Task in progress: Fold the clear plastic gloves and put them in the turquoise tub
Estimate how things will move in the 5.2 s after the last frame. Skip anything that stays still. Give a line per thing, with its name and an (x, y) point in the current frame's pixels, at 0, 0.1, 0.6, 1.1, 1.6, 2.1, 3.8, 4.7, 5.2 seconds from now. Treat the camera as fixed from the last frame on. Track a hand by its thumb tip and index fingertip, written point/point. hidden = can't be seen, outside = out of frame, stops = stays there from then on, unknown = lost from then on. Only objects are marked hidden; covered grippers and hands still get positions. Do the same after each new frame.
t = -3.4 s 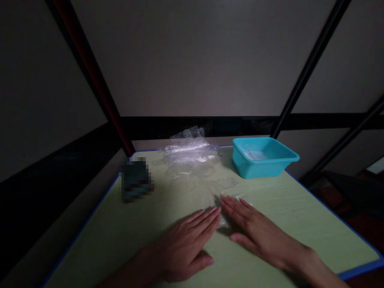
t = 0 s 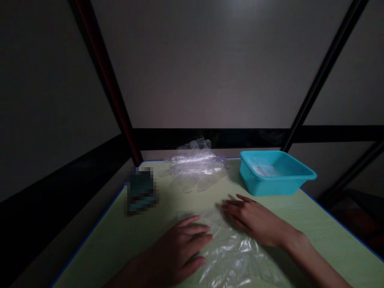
clear plastic glove: (228, 248) (227, 249) (226, 249) (227, 250) (223, 246) (225, 248) (227, 257) (228, 222) (222, 215)
left hand: (203, 263)/(216, 242) (204, 266)/(215, 246) (217, 286)/(225, 273) (212, 261)/(223, 245) (194, 224)/(200, 206) (206, 209)/(221, 222) (208, 213)/(223, 221) (216, 233)/(228, 231) (209, 211)/(220, 218)
right hand: (229, 219)/(221, 218) (230, 217)/(221, 215) (227, 221)/(210, 204) (230, 222)/(211, 210) (233, 199)/(223, 194) (233, 203)/(239, 215) unknown

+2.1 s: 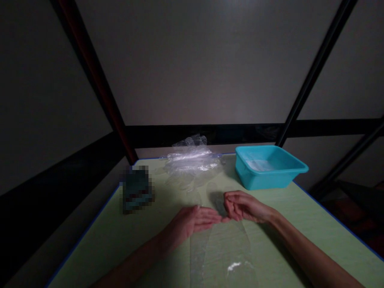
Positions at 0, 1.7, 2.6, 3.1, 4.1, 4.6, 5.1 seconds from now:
clear plastic glove: (221, 240) (223, 248) (223, 215) (218, 209) (216, 206) stops
left hand: (201, 204)/(217, 216) (203, 207)/(219, 215) (212, 227)/(223, 224) (205, 206)/(216, 212) (205, 221)/(210, 194) (211, 245)/(215, 210) (205, 228)/(213, 213)

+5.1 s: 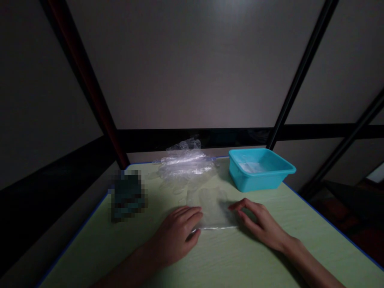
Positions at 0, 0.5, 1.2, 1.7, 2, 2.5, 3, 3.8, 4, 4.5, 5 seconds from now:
clear plastic glove: (212, 208) (212, 209) (212, 235) (211, 224) (210, 224) (213, 222) (213, 223) (215, 225) (213, 224) (211, 223) (210, 216)
left hand: (199, 233)/(208, 217) (199, 234)/(207, 219) (196, 218)/(194, 210) (181, 201)/(181, 188) (185, 212)/(194, 201) (186, 212)/(192, 199) (209, 236)/(205, 200) (201, 223)/(202, 197) (192, 210)/(196, 207) (193, 210)/(194, 207) (188, 208)/(190, 208)
right hand: (240, 216)/(234, 215) (238, 217)/(232, 218) (233, 208)/(235, 205) (233, 210)/(235, 212) (214, 221)/(212, 194) (221, 227)/(215, 194) (221, 239)/(214, 197) (247, 252)/(231, 218) (246, 245)/(239, 241) (245, 242)/(232, 232) (235, 219)/(228, 218)

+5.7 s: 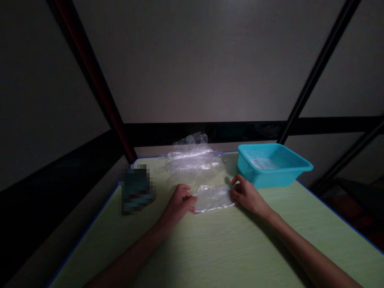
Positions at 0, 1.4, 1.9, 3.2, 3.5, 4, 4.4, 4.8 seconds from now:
clear plastic glove: (214, 198) (213, 206) (209, 208) (211, 220) (210, 219) (210, 218) (212, 222) (212, 222)
left hand: (196, 198)/(190, 191) (225, 233)/(218, 200) (205, 233)/(206, 198) (223, 283)/(235, 235) (226, 281)/(234, 234) (224, 282)/(233, 234) (197, 222)/(201, 199) (190, 207)/(195, 195)
right hand: (233, 192)/(232, 187) (216, 213)/(212, 192) (222, 205)/(218, 186) (237, 232)/(239, 230) (237, 233)/(239, 229) (233, 230)/(240, 226) (232, 231)/(240, 227) (235, 236)/(243, 240)

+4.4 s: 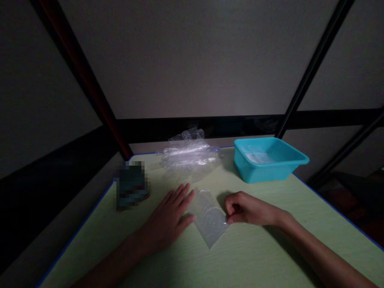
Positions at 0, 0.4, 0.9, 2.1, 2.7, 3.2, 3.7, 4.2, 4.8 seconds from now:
clear plastic glove: (207, 216) (207, 216) (208, 213) (202, 198) (202, 202) (200, 205) stops
left hand: (192, 217)/(197, 194) (185, 202)/(190, 190) (201, 235)/(209, 229) (196, 208)/(190, 198) (194, 215)/(185, 185) (192, 215)/(189, 189) (183, 221)/(201, 208) (187, 241)/(202, 211) (189, 235)/(201, 204)
right hand: (227, 224)/(235, 220) (229, 229)/(237, 233) (229, 232)/(229, 231) (215, 196)/(214, 185) (213, 195)/(213, 187) (202, 220)/(192, 199) (210, 216)/(198, 194) (207, 219)/(197, 196) (210, 211)/(202, 208)

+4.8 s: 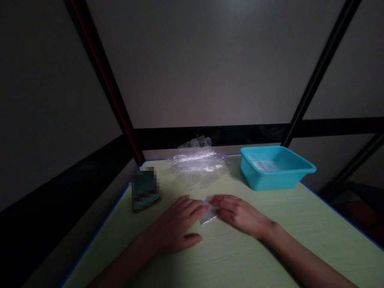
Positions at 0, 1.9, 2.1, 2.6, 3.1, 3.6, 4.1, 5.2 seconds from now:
clear plastic glove: (209, 210) (272, 157) (279, 166) (272, 166) (265, 150) (269, 162) (281, 149) (280, 177)
turquoise plastic tub: (275, 167) (275, 167) (275, 167) (275, 167) (275, 167) (275, 167) (270, 169) (276, 177)
right hand: (219, 217)/(210, 213) (274, 152)/(274, 153) (281, 162)/(279, 165) (282, 172)/(263, 167) (273, 148)/(273, 150) (278, 140)/(263, 137) (279, 146)/(277, 142) (281, 178)/(273, 174)

